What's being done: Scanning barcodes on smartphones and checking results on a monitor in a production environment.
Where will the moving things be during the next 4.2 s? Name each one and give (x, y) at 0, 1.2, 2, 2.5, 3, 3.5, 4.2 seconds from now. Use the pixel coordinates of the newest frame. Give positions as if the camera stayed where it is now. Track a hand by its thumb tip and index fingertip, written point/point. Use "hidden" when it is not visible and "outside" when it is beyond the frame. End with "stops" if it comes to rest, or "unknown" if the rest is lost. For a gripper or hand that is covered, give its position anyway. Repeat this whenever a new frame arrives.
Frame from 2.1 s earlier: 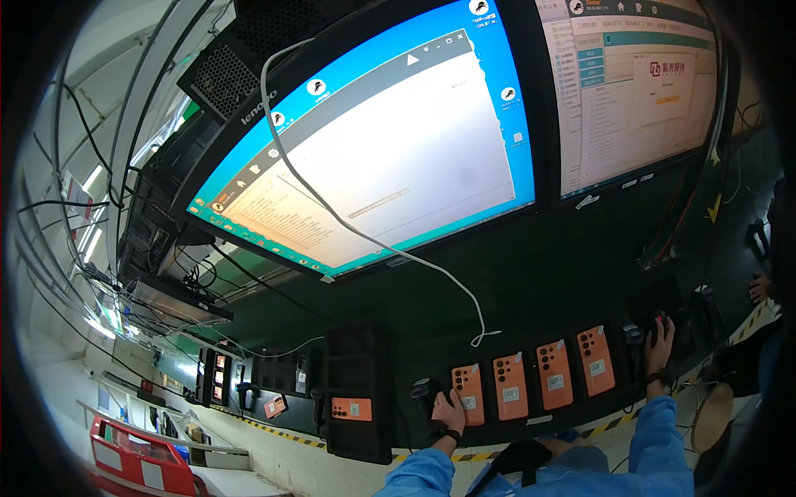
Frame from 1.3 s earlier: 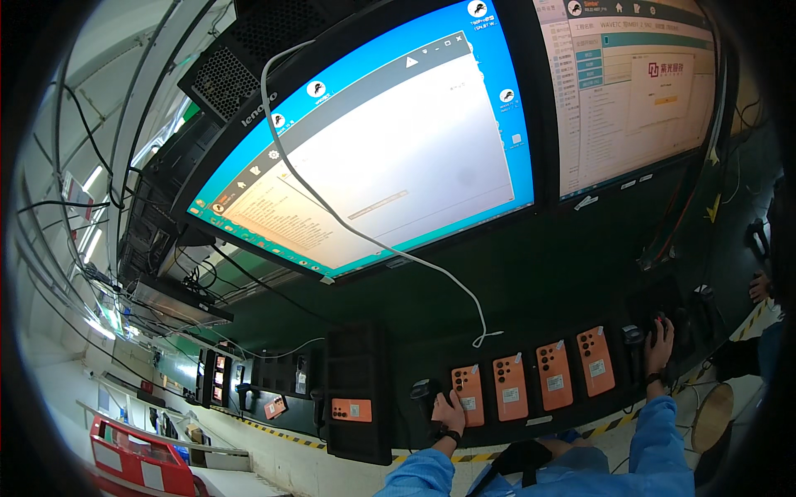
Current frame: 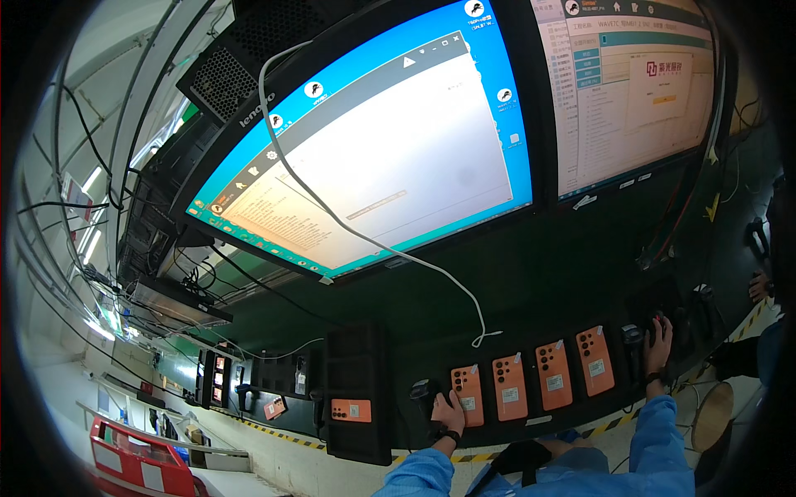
black computer mouse: (659, 327) (660, 326) (660, 326) (662, 326) (663, 326) (662, 326) (682, 326)

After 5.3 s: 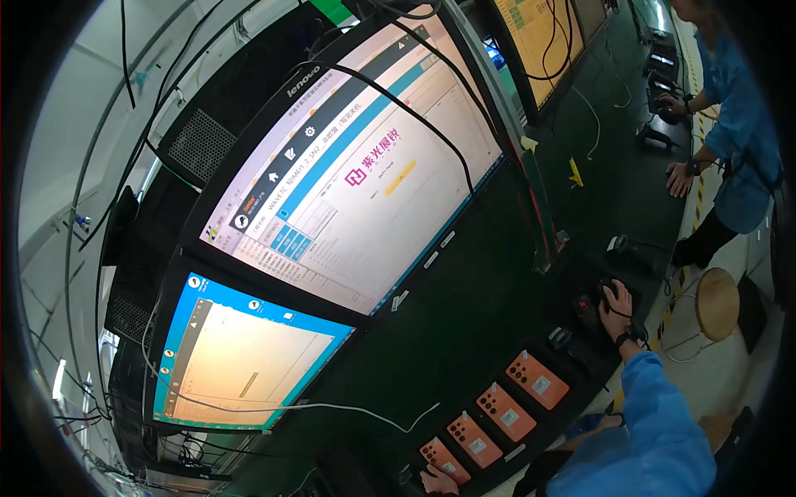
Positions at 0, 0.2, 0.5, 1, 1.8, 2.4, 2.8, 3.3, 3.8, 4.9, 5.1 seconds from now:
black computer mouse: (611, 294) (611, 294) (611, 295) (610, 294) (588, 308) stops
right hand: (605, 305)/(605, 287) (605, 305)/(606, 288) (605, 305)/(606, 288) (608, 302)/(608, 286) (585, 315)/(581, 301) (584, 316)/(581, 303) (585, 316)/(581, 304) (587, 317)/(585, 302) (587, 318)/(584, 304) stops

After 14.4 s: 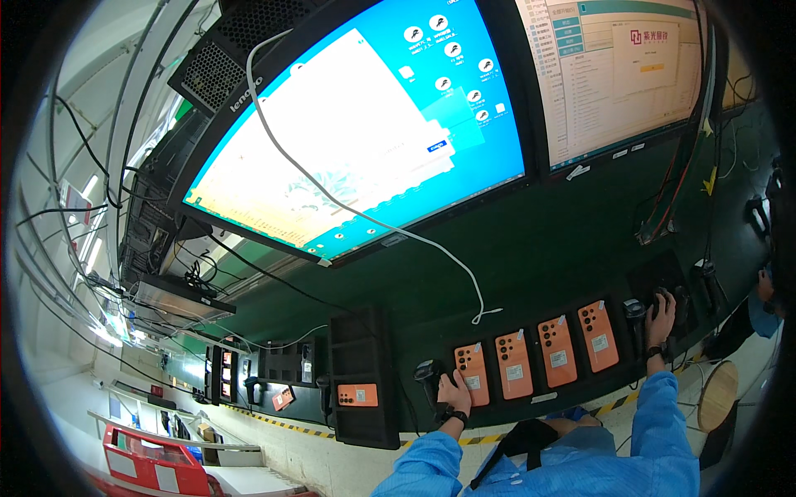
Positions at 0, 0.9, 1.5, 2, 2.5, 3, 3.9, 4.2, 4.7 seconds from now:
black tray of orange smartphones: (536, 358) (536, 358) (536, 358) (536, 358) (536, 358) (536, 358) (535, 354) (520, 325) (536, 345)
black computer mouse: (660, 303) (659, 302) (660, 300) (680, 305) stops
left hand: (456, 371)/(447, 378) (456, 372)/(445, 376) (456, 372)/(444, 375) (455, 369)/(446, 372) (454, 375)/(448, 370) (456, 377)/(449, 376) (478, 340)/(467, 332) (475, 347)/(461, 347) (479, 340)/(478, 331)
right hand: (654, 308)/(660, 294) (654, 306)/(659, 293) (655, 304)/(662, 291) (675, 340)/(671, 332) unknown

